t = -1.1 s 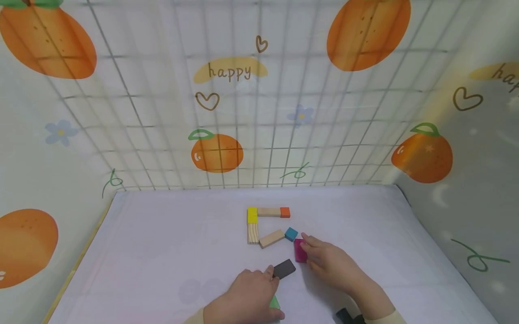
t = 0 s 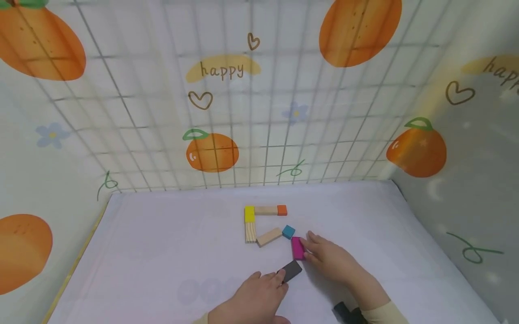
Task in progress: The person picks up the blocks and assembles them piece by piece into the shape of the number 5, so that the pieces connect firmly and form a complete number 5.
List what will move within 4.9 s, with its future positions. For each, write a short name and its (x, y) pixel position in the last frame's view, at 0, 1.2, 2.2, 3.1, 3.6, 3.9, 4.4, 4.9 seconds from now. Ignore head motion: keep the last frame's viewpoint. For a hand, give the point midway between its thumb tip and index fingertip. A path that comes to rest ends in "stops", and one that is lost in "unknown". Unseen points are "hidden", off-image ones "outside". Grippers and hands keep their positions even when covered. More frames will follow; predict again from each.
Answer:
lime green square block: hidden hidden hidden hidden hidden hidden (260, 285) (238, 273)
left hand: (303, 300) (309, 308) (308, 309) (307, 315) unknown

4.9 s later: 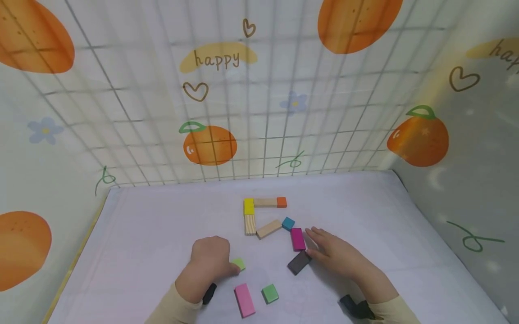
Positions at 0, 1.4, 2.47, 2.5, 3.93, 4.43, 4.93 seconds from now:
pink rectangular block: (244, 300) (274, 266) (288, 279) (288, 279) (285, 275) stops
green square block: (270, 293) (270, 293) (270, 293) (270, 293) (270, 293) (270, 293) (255, 276)
left hand: (250, 263) (288, 278) (305, 295) (306, 294) (307, 301) (285, 313) (275, 296)

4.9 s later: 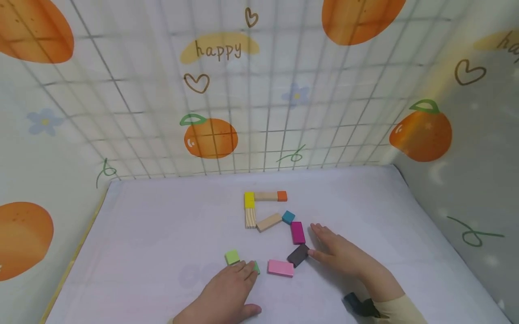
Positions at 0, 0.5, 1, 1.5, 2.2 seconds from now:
lime green square block: (232, 257) (232, 257) (232, 257) (232, 257) (243, 253)
left hand: (274, 288) (281, 287) (285, 288) (284, 286) (262, 267)

